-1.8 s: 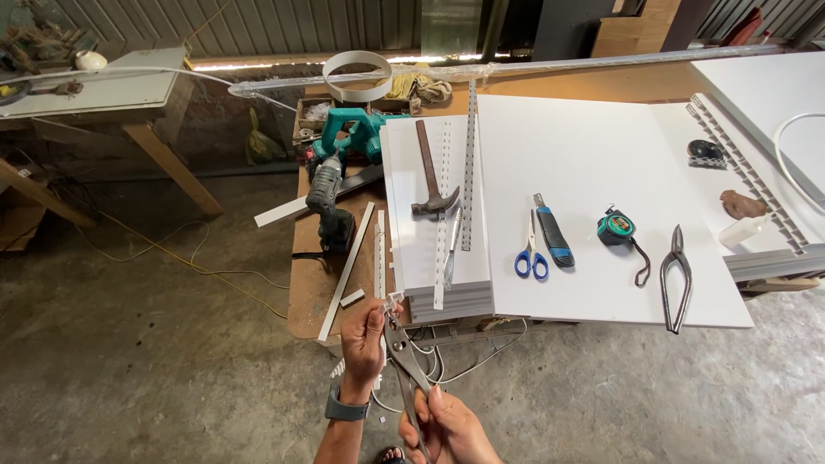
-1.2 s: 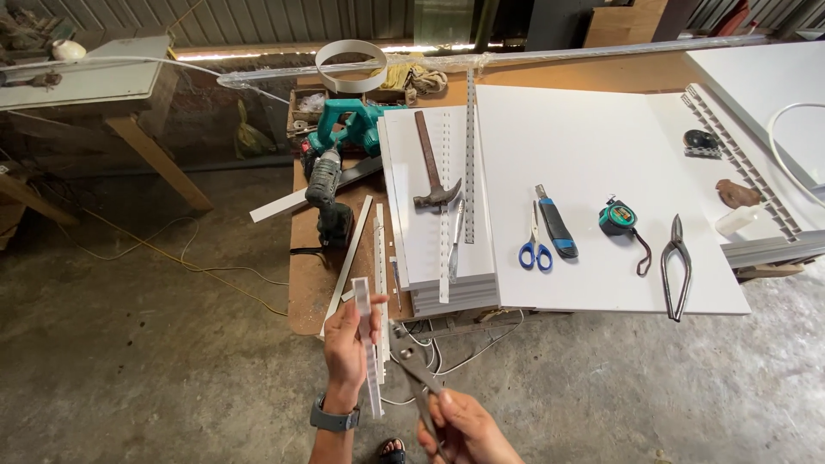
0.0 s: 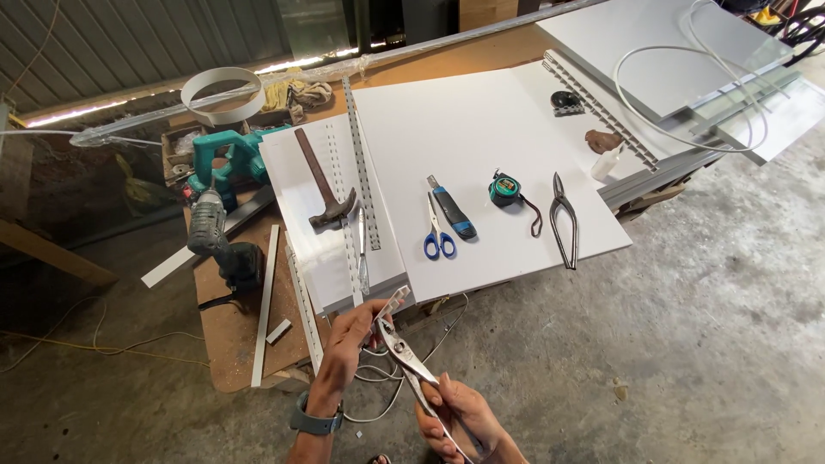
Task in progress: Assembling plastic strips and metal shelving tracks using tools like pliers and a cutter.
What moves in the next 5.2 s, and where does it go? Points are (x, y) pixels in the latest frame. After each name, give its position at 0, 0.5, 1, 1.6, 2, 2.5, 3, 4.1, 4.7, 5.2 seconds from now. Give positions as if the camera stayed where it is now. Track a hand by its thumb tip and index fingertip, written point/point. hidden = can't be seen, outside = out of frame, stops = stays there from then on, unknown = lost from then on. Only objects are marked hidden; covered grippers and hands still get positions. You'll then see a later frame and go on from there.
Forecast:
steel slip-joint pliers: (418, 378) (434, 377) (432, 366) (496, 233) (491, 218) stops
white notched plastic strip: (346, 358) (355, 376) (368, 370) (405, 351) (395, 351) (385, 322) (331, 338) (323, 330) (329, 336) (329, 353)
left hand: (368, 312)/(396, 305) (380, 313)/(389, 331) (390, 299)/(400, 314) (376, 270)/(395, 262) (390, 269)/(397, 278) (418, 300)/(425, 288) (414, 318)/(413, 312) (410, 309)/(411, 301) (411, 311)/(408, 308) (416, 310)/(408, 311)
right hand: (448, 372)/(438, 402) (460, 369)/(455, 397) (455, 369)/(446, 393) (488, 247)/(499, 251) (478, 232)/(496, 221) (487, 260)/(475, 264) (440, 306)/(444, 295) (442, 294)/(447, 297) (438, 295)/(447, 295) (437, 296)/(435, 298)

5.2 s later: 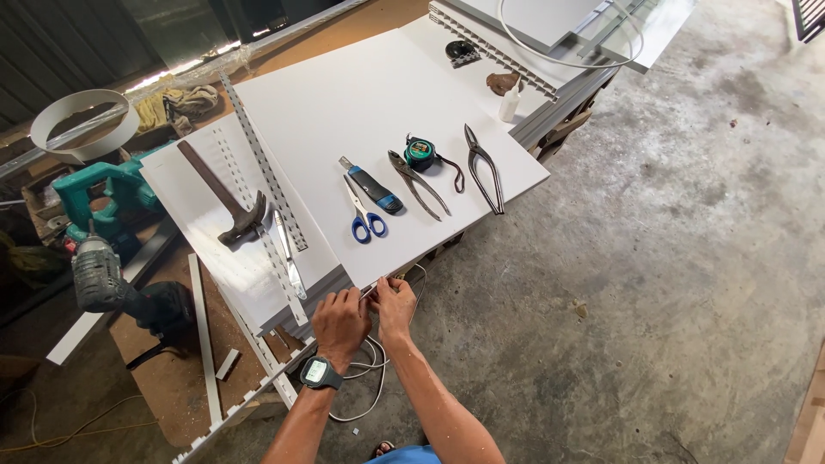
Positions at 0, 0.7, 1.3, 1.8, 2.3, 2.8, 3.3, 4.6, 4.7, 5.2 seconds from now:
white notched plastic strip: (284, 369) (283, 366) (280, 355) (278, 349) (287, 345) (289, 340) (297, 337) (298, 342) (290, 342) (293, 334)
left hand: (364, 297)/(356, 302) (369, 298)/(359, 294) (368, 291)/(357, 293) (384, 289)/(359, 263) (381, 278)/(357, 253) (381, 280)/(363, 265) (380, 282)/(360, 255) (359, 295)/(354, 289) (355, 298)/(349, 297) (366, 292)/(357, 281)
right hand: (383, 277)/(383, 280) (388, 277)/(387, 279) (388, 278)/(385, 281) (386, 280)/(385, 285) (421, 258)/(415, 260) (420, 242)/(413, 245) (416, 243)/(409, 252) (414, 245)/(408, 254) (413, 246)/(409, 257) (417, 239)/(407, 251)

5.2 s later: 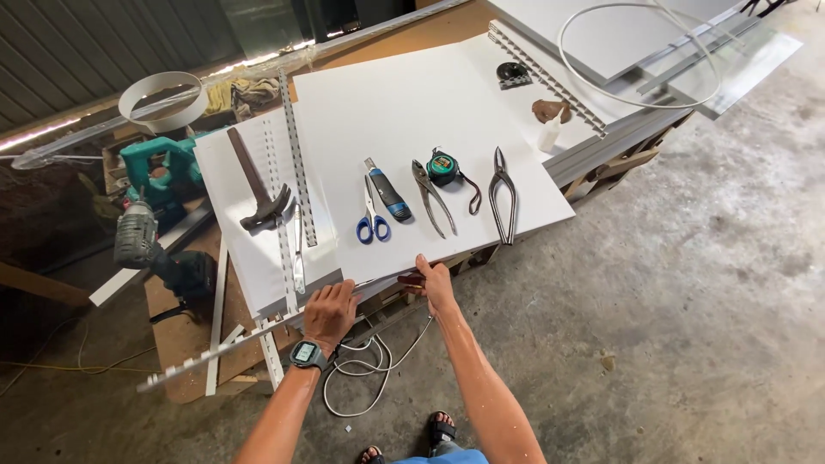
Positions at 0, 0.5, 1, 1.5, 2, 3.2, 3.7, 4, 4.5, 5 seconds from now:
white notched plastic strip: (281, 322) (264, 329) (324, 370) (289, 404) (237, 400) (110, 445) (47, 452) outside (125, 399) (121, 393)
blue and black utility knife: (388, 192) (388, 187) (399, 190) (402, 284) (373, 346) (249, 415) (169, 449) (211, 435) (253, 407) (244, 397)
left hand: (358, 296)/(350, 284) (358, 291)/(346, 295) (349, 323)/(352, 305) (331, 333)/(326, 319) (301, 356)/(303, 343) (196, 386)/(202, 376) (128, 407)/(137, 407) (174, 387)/(177, 386) (229, 370)/(227, 367) (234, 370)/(231, 368)
right hand: (420, 253)/(410, 264) (394, 224)/(384, 191) (402, 198)/(404, 173) (413, 284)/(396, 282) (387, 353)/(373, 341) (249, 418)/(253, 405) (174, 442)/(178, 435) (213, 403)/(216, 403) (246, 412)/(261, 402) (239, 405)/(250, 396)

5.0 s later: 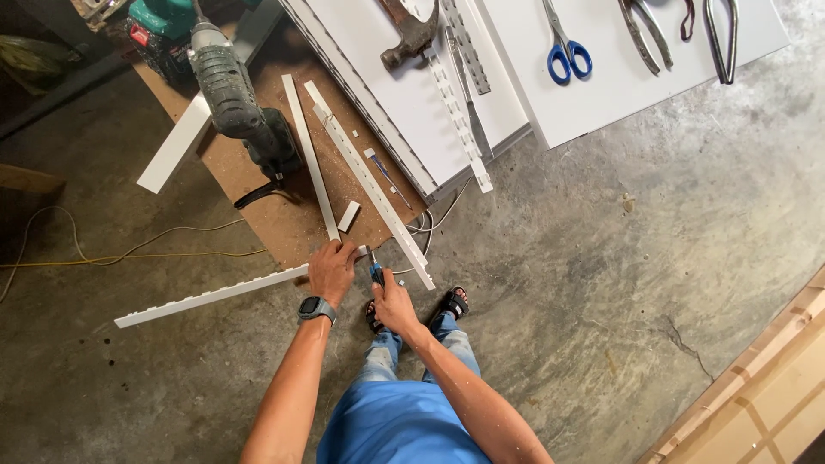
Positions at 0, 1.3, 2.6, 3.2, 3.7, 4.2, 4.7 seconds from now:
white notched plastic strip: (242, 287) (245, 291) (254, 298) (256, 300) (286, 289) (316, 296) (332, 304)
blue and black utility knife: (379, 278) (379, 279) (381, 278) (380, 277) (380, 273) (387, 261) (353, 210)
left hand: (358, 252)/(353, 251) (356, 254)/(354, 253) (357, 253)/(354, 253) (359, 255)/(357, 254) (348, 256)/(348, 259) (327, 263)/(342, 276) (327, 280)/(337, 297)
right hand: (375, 286)/(378, 276) (376, 291)/(383, 267) (379, 285)/(383, 272) (376, 284)/(382, 273) (376, 285)/(383, 274) (385, 269)/(391, 245) (355, 239)/(369, 203)

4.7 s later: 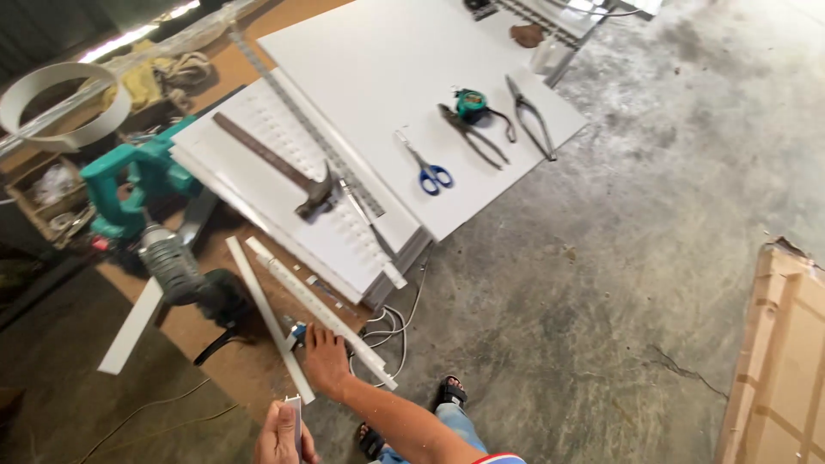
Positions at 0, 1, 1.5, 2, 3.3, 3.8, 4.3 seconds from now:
white notched plastic strip: (295, 432) (405, 311) (400, 312) (393, 306) (390, 308) (399, 298) (409, 290)
blue and black utility knife: (300, 334) (333, 343) stops
left hand: (285, 409)/(299, 423) (446, 267)/(442, 260) (443, 259)/(440, 252) (448, 246)/(446, 212) (458, 238)/(443, 215) (465, 230)/(443, 208) (460, 232)/(450, 208)
right hand: (309, 360)/(314, 323) (456, 240)/(450, 244) (451, 233)/(444, 238) (454, 228)/(448, 235) (464, 229)/(450, 232) (500, 212)/(496, 185) (482, 212)/(473, 194)

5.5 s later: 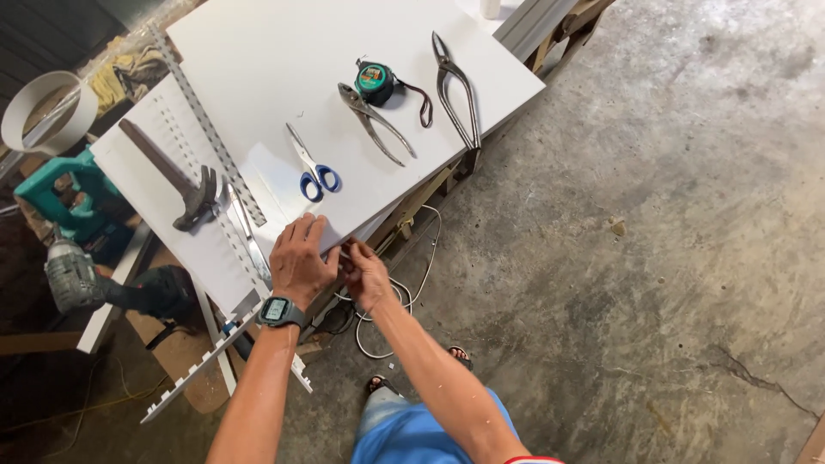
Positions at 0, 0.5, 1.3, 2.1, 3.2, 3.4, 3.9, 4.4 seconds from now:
white notched plastic strip: (247, 325) (237, 331) (241, 336) (250, 333) (259, 310) (245, 315) (242, 321) (239, 319)
left hand: (335, 249)/(320, 217) (333, 247)/(318, 219) (328, 253)/(321, 220) (324, 250)/(312, 219) (317, 254)/(308, 222) (316, 253)/(300, 216) stops
right hand: (355, 243)/(346, 234) (351, 240)/(339, 231) (351, 242)/(340, 230) (360, 230)/(350, 224) (406, 177)/(406, 190) (376, 226)/(381, 201) (357, 226)/(331, 198) (347, 234)/(330, 198)

